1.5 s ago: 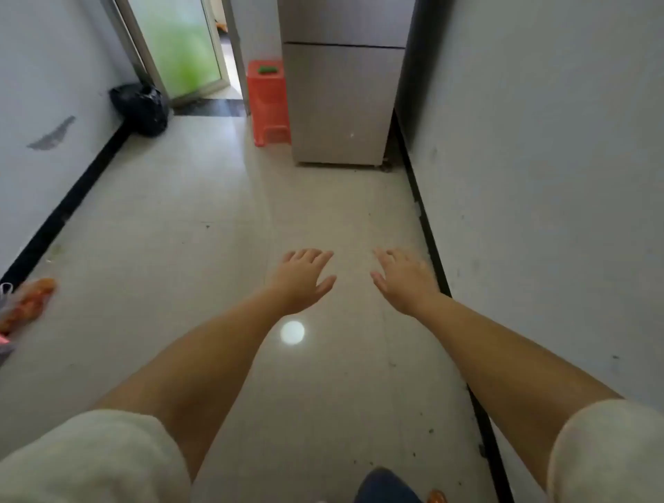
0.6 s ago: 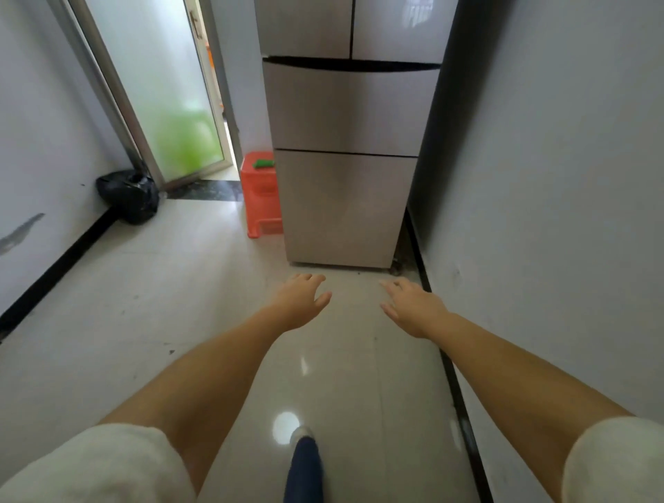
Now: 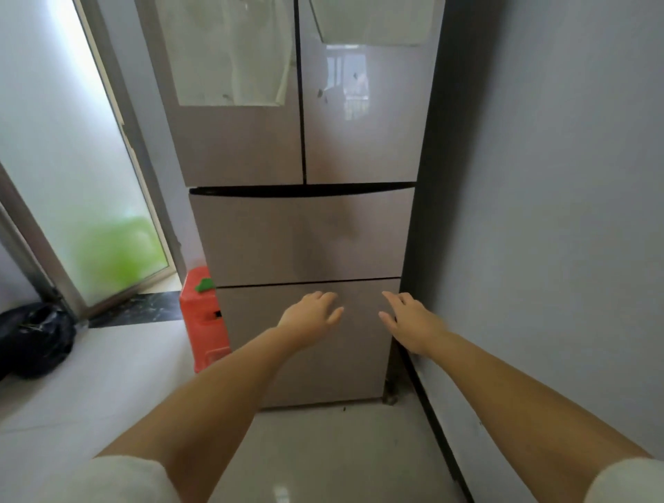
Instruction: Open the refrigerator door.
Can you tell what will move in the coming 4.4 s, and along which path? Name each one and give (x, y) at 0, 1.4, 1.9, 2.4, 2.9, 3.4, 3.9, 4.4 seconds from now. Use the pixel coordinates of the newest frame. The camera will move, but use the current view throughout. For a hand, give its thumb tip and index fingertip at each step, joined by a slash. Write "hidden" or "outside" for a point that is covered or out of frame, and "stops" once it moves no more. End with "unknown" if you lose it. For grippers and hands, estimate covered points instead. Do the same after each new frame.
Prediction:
right upper refrigerator door: (365, 91) (377, 94) (462, 63) (471, 73) (414, 112) stops
left upper refrigerator door: (230, 93) (230, 93) (230, 93) (230, 93) (230, 93) (232, 83) (228, 87) (159, 72)
left hand: (340, 307)/(335, 296) (320, 172)/(320, 181) (474, 139)/(467, 142) (508, 138)/(497, 137) (358, 187)/(362, 193) (255, 166)/(269, 179) (240, 175)/(255, 190) (138, 167)/(133, 175)
right hand: (380, 310)/(383, 287) (387, 181)/(378, 186) (466, 184)/(482, 149) (501, 199)/(505, 162) (413, 210)/(415, 196) (293, 150)/(294, 145) (283, 170)/(293, 142) (260, 142)/(260, 119)

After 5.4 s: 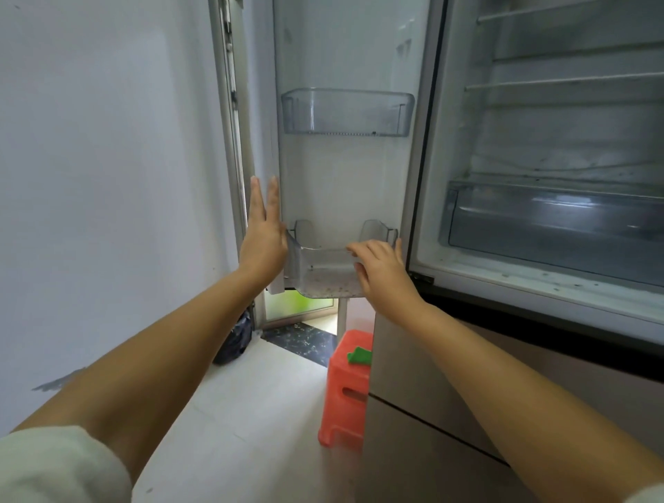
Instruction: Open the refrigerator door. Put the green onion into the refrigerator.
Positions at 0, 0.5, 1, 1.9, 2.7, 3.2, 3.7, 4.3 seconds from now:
left upper refrigerator door: (340, 145) (354, 175) hidden hidden hidden hidden hidden hidden
left hand: (278, 222)/(271, 175) (241, 357)/(237, 331) outside unknown
right hand: (359, 263)/(348, 246) (325, 374)/(310, 344) outside outside outside outside outside outside

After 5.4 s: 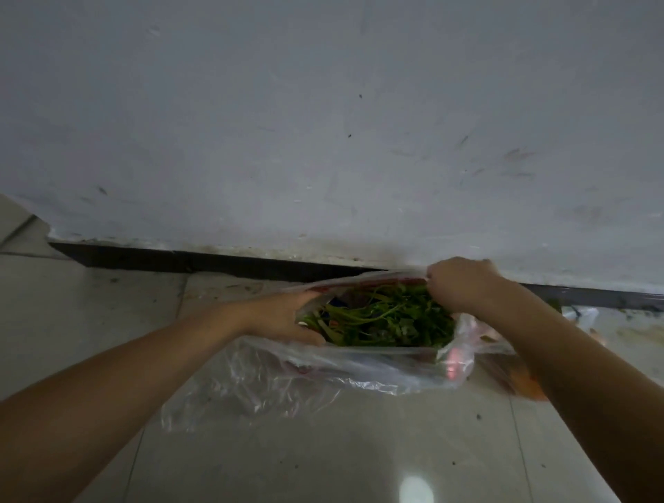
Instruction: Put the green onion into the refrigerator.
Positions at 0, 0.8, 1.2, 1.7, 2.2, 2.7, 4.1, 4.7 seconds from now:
large clear plastic bag with soda cans: (368, 332) (350, 329) (371, 333) (371, 333) (371, 333) (371, 333) hidden hidden
long green onion stalks: (368, 311) (368, 311) (368, 311) (401, 343) (466, 406) hidden hidden hidden
bunch of leafy greens and small scallions: (394, 322) (410, 307) (458, 293) (465, 302) (587, 422) hidden hidden hidden
left hand: (331, 340)/(336, 297) (304, 252)/(310, 236) (337, 301)/(349, 308) unknown
right hand: (438, 281)/(437, 289) (346, 321)/(347, 301) (425, 266)/(433, 272) (433, 271)/(438, 275) (511, 299)/(527, 311) unknown

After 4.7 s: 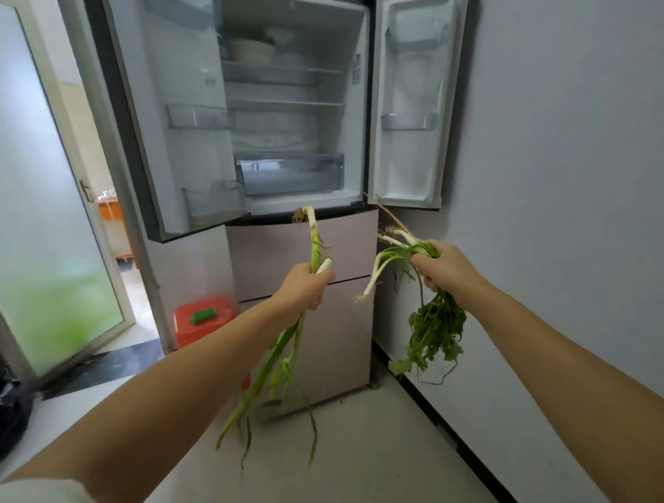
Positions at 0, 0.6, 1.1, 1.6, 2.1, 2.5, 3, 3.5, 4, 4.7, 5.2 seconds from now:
long green onion stalks: (296, 327) (306, 201) (287, 161) (256, 160) (253, 160) (255, 160) (254, 158) (254, 157) (253, 158) (263, 158) (276, 156)
bunch of leafy greens and small scallions: (431, 301) (363, 184) (325, 141) (288, 136) (276, 152) (275, 151) (279, 149) (277, 153) (271, 154) (278, 146) (285, 139)
left hand: (333, 274)/(327, 281) (317, 174)/(315, 178) (288, 132)/(288, 135) (256, 143)/(257, 148) (253, 146)/(254, 151) (255, 147)/(255, 150) (255, 146)/(256, 149) (255, 145)/(256, 149) (253, 145)/(254, 149) (259, 128)/(266, 139) (270, 127)/(274, 134)
right hand: (413, 259)/(410, 260) (351, 162)/(350, 163) (309, 124)/(311, 126) (271, 125)/(273, 124) (267, 154)/(259, 142) (256, 145)/(255, 146) (275, 115)/(272, 113) (264, 153)/(259, 151) (255, 147)/(258, 142) (271, 136)/(273, 140) (277, 130)/(275, 128)

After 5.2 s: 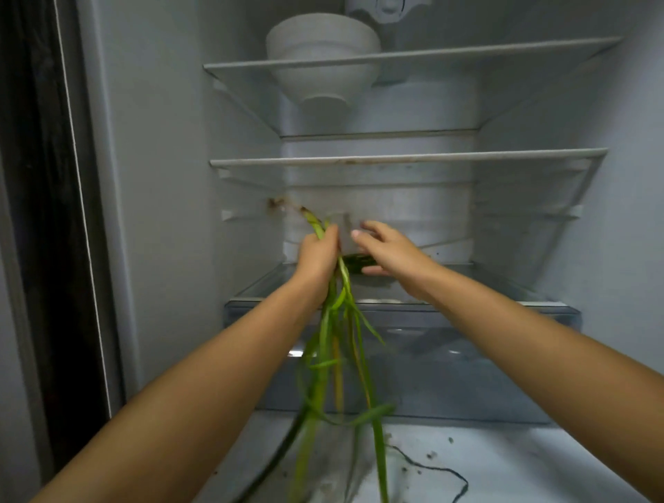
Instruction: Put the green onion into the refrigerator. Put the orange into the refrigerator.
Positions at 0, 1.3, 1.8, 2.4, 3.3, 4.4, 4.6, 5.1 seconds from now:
long green onion stalks: (334, 311) (375, 266) (388, 265) (388, 265) (388, 265) hidden hidden hidden
left hand: (335, 224)/(341, 244) (311, 258)/(308, 266) (316, 232)/(303, 239) (354, 253)/(345, 259) unknown
right hand: (350, 235)/(350, 228) (449, 266)/(449, 263) (453, 245)/(447, 221) (449, 269)/(452, 251) unknown

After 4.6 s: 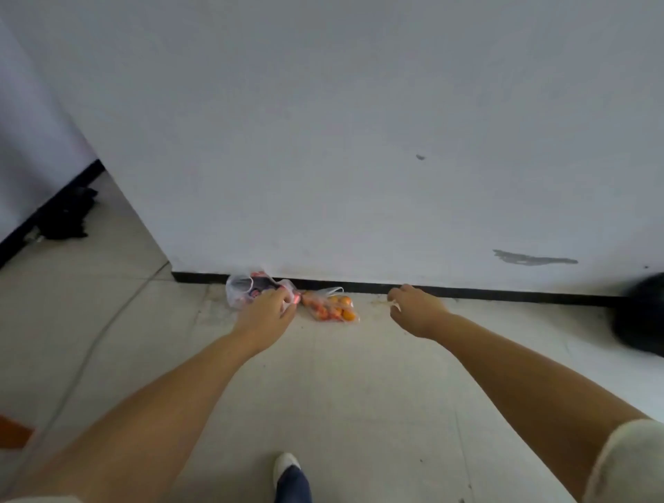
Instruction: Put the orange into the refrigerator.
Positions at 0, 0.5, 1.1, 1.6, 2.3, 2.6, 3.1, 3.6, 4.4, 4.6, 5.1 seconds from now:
left hand: (294, 303)/(291, 307) (310, 258)/(308, 260) (330, 311)/(334, 312) (324, 311)/(327, 312) (319, 297)/(310, 285) (314, 292)/(310, 283) (318, 303)/(316, 296) (315, 302)/(316, 304) (312, 311)/(318, 299) (313, 310)/(317, 298) (315, 302)/(313, 296)
right hand: (391, 303)/(389, 294) (362, 263)/(361, 262) (339, 305)/(339, 305) (338, 304)/(337, 294) (344, 298)/(343, 294) (350, 293)/(349, 295) (355, 299)/(354, 300) (326, 314)/(315, 309) (323, 314)/(324, 311) (325, 322)/(323, 322) (323, 324)/(313, 316)

